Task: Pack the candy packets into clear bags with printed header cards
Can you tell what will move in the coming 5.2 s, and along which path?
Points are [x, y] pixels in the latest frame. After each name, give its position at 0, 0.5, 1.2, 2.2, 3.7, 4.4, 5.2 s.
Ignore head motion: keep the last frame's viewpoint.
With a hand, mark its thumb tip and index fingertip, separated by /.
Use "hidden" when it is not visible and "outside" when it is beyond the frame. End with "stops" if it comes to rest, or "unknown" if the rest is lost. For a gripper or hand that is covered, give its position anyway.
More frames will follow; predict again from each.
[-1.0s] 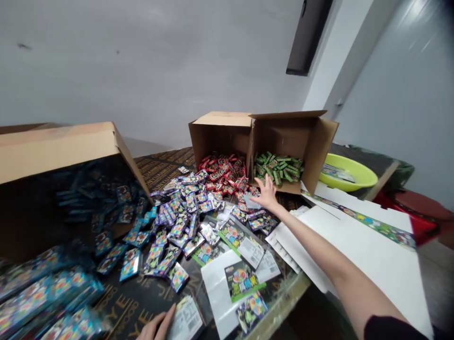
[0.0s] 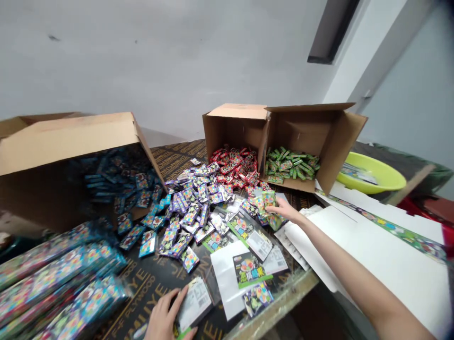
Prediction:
clear bag with printed header card: [190, 307] outside outside [169, 333] outside outside outside
green candy packet: [269, 199] [191, 287] outside [209, 292] hidden hidden hidden
white paper sheet: [227, 276] [227, 276] [227, 276] [227, 276] [227, 276] [227, 276] [208, 281]
left hand: [185, 321]/[186, 290] [192, 284]/[196, 280] outside/[180, 295] outside/[169, 293] [160, 319]/[164, 313] [165, 336]/[170, 332] [190, 296]/[192, 269]
right hand: [267, 208]/[264, 202] [209, 296]/[196, 271] outside/[173, 318] [220, 306]/[203, 276] [182, 295]/[183, 291] [194, 316]/[182, 312] [221, 282]/[216, 285]

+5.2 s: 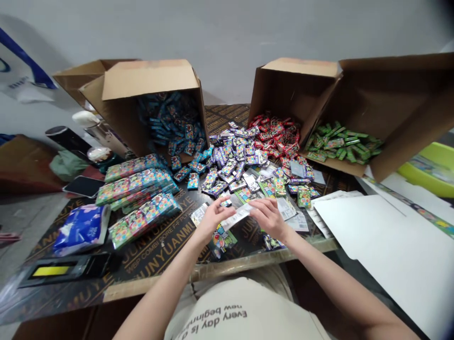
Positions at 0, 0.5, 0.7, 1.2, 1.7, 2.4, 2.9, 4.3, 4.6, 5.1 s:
white paper sheet: [236, 216] [240, 200] [244, 212] [251, 250] [245, 247] [249, 251] [250, 251] [246, 232] stops
clear bag with printed header card: [280, 201] [280, 201] [280, 201] [280, 201] [280, 201] [280, 201] [280, 201] [264, 219] [269, 224] [269, 224]
left hand: [235, 211]/[232, 199] [241, 209]/[223, 193] [248, 226]/[246, 210] [248, 227]/[240, 235] [242, 224]/[239, 226] [243, 221]/[240, 228] [246, 221]/[244, 227] [204, 217]/[198, 210] [202, 211]/[202, 207] [216, 219]/[215, 218]
right hand: [254, 213]/[249, 215] [249, 216]/[254, 199] [257, 221]/[248, 213] [260, 220]/[259, 219] [255, 221]/[250, 222] [247, 220]/[237, 209] [249, 220]/[243, 201] [267, 224]/[275, 203] [243, 197]/[247, 179] [218, 208]/[220, 180]

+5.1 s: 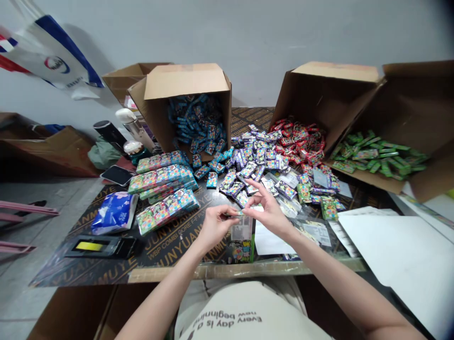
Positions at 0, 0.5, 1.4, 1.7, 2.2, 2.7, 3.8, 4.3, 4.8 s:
clear bag with printed header card: [241, 237] [241, 241] [237, 209] [224, 238] [211, 241] [207, 244] [171, 209] [165, 208] [164, 210]
clear bag with printed header card: hidden hidden hidden hidden hidden hidden [286, 187] [294, 178] [241, 191]
left hand: [239, 220]/[238, 218] [243, 221]/[237, 221] [220, 221]/[207, 205] [231, 218]/[231, 210] [208, 225]/[207, 224] [213, 222]/[207, 223] [183, 213]/[174, 196] [192, 219]/[192, 210] [212, 188]/[232, 183]
right hand: [244, 209]/[247, 181] [243, 215]/[238, 190] [261, 204]/[275, 178] [244, 207]/[247, 185] [217, 211]/[221, 214] [211, 216]/[214, 219] [288, 180]/[286, 179] [299, 165]/[302, 169] [259, 197]/[259, 199]

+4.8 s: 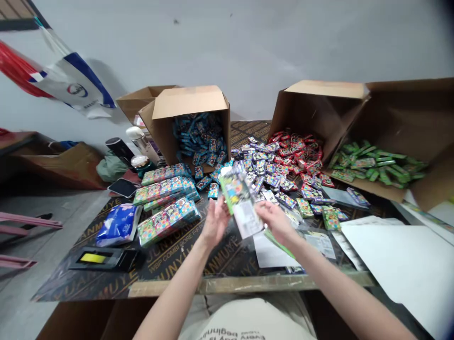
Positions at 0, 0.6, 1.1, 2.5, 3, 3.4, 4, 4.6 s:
clear bag with printed header card: [240, 201] [232, 247] [225, 255] [230, 247] [231, 252] [230, 254] [205, 256] [203, 254]
left hand: [212, 199]/[232, 194] [239, 249]/[249, 231] [228, 239]/[237, 234] [226, 228]/[230, 221] [228, 235]/[228, 236] [226, 244]/[227, 245] [175, 251]/[170, 248] [228, 270]/[232, 239]
right hand: [257, 207]/[258, 209] [242, 233]/[248, 230] [237, 226]/[241, 200] [241, 226]/[241, 221] [238, 232]/[236, 233] [247, 239]/[237, 233] [209, 201]/[206, 183] [225, 206]/[209, 196]

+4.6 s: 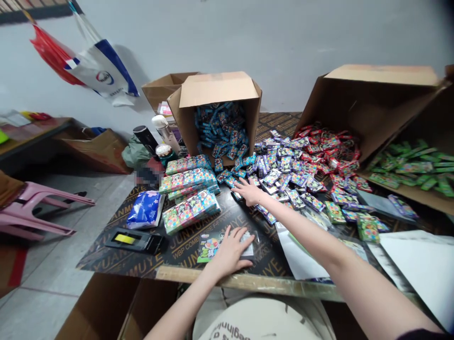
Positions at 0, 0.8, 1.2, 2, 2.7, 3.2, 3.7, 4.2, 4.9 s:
clear bag with printed header card: [226, 247] [201, 245] [210, 241] [220, 243] [223, 248] [222, 242] stops
blue candy packet: [237, 194] [232, 207] [243, 235] [253, 240] [251, 246] [254, 242] hidden hidden hidden
purple candy packet: hidden hidden hidden hidden hidden hidden hidden [264, 207] [258, 230]
left hand: [252, 267]/[256, 237] [222, 253]/[223, 220] [229, 249]/[226, 214] [237, 258]/[232, 215] [238, 262]/[233, 218] [238, 256]/[227, 213] [239, 255]/[230, 212] [249, 245]/[237, 215] [230, 256]/[231, 219]
right hand: [247, 202]/[231, 190] [235, 219]/[226, 196] [249, 247]/[237, 220] [260, 255]/[242, 224] [257, 261]/[246, 223] [258, 259]/[251, 227] [253, 253]/[251, 227] [257, 219]/[265, 190] [263, 244]/[260, 218]

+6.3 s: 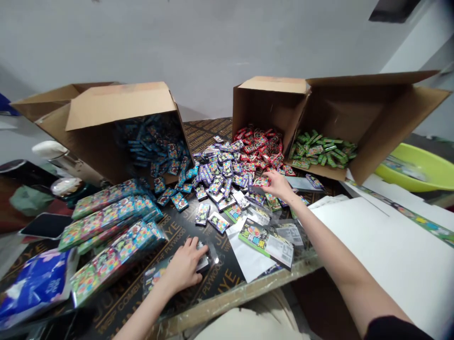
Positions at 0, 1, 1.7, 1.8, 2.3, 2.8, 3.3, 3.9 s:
clear bag with printed header card: [181, 266] [181, 268] [187, 268] [186, 267] [175, 281] [182, 271] [180, 271] [188, 260]
red candy packet: [261, 181] [215, 255] hidden hidden hidden hidden hidden hidden
green candy packet: hidden hidden [274, 202] [273, 200] [214, 259] [219, 246] [214, 251] [197, 228]
left hand: [196, 275]/[207, 251] [193, 280]/[187, 240] [201, 273]/[196, 242] [204, 272]/[199, 242] [220, 262]/[220, 273] [189, 284]/[185, 241] [181, 289]/[182, 243] [197, 257]/[185, 235]
right hand: [264, 187]/[263, 177] [221, 267]/[216, 238] [271, 206]/[274, 196] [278, 205]/[276, 197] [221, 272]/[217, 232] [224, 260]/[219, 235] [221, 270]/[217, 234] [212, 232]/[219, 208]

